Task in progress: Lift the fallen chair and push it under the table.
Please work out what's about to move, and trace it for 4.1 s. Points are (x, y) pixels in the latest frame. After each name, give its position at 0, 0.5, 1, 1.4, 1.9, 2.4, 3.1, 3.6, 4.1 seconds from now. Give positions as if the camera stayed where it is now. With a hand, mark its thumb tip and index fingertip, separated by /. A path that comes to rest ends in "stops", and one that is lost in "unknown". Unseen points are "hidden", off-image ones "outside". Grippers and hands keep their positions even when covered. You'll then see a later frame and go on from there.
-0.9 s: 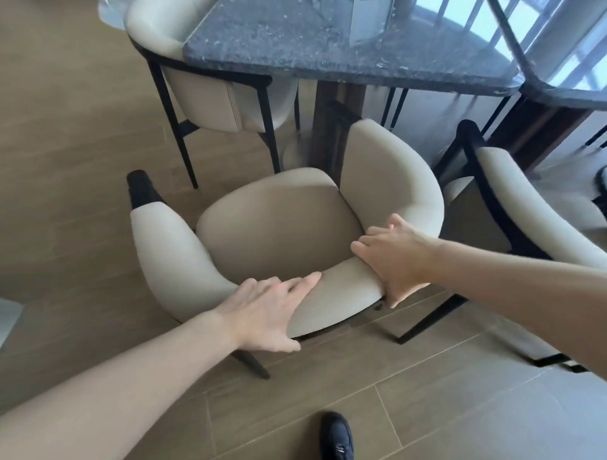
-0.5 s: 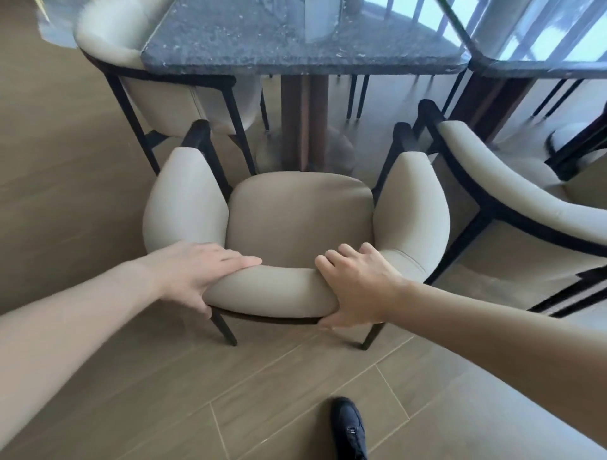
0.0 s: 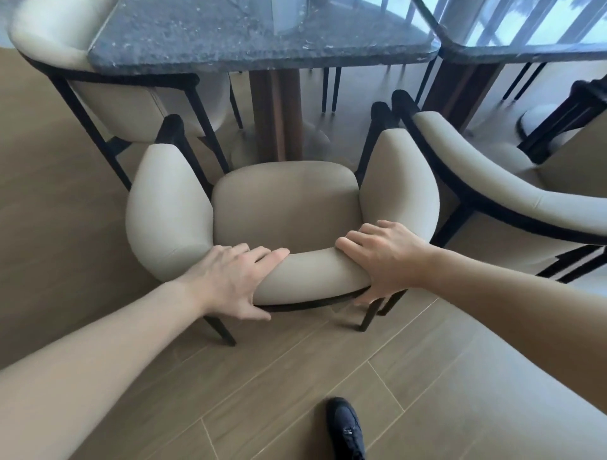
cream armchair with black frame: (285, 223) (288, 191) (284, 187) (284, 187) (287, 198) stops
cream armchair with black frame: (507, 199) (507, 199) (507, 199) (507, 199) (569, 196) (546, 192) (551, 174) (552, 173) (558, 179)
left hand: (274, 315)/(288, 243) (280, 260)/(292, 201) (272, 253)/(286, 195) (274, 251)/(271, 194) (457, 279)/(470, 222) (583, 250)/(566, 195) (566, 221)/(551, 176) (575, 222)/(557, 178) (586, 236)/(569, 187)
right hand: (355, 306)/(344, 249) (354, 250)/(345, 199) (346, 247)/(339, 198) (344, 249)/(332, 197) (537, 244)/(505, 196) (606, 253)/(591, 203) (588, 226)/(579, 185) (588, 226)/(582, 186) (604, 240)/(589, 195)

